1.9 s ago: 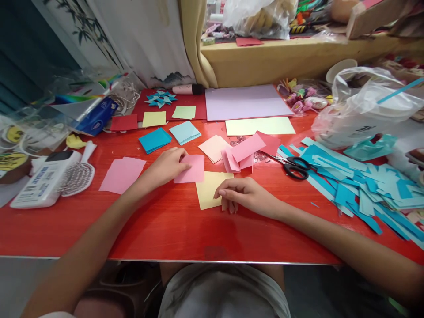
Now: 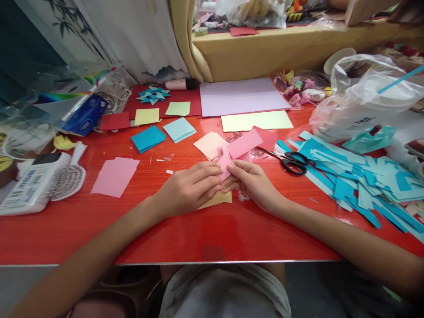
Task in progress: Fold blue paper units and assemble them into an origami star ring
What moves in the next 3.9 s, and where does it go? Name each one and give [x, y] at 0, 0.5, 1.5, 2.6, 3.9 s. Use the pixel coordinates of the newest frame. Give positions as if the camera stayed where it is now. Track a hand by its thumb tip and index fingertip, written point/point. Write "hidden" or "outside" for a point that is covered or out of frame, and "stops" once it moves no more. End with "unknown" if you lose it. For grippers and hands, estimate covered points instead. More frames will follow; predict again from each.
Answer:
pink paper square: [221, 171] [213, 186] [213, 188] [218, 197] [223, 177]
left hand: [217, 187]/[222, 184] [214, 174]/[217, 166] [214, 176]/[216, 168] [220, 179]/[213, 187] [207, 172]/[204, 180]
right hand: [226, 165]/[222, 173] [222, 175]/[218, 184] [221, 177]/[220, 188] [221, 179]/[222, 188] [238, 159]/[246, 174]

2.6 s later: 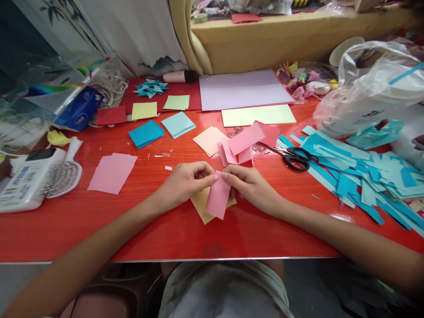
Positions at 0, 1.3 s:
pink paper square: [219, 194] [224, 173]
left hand: [220, 176]/[213, 183] [207, 168]/[204, 176]
right hand: [221, 175]/[222, 185] [239, 155]/[247, 170]

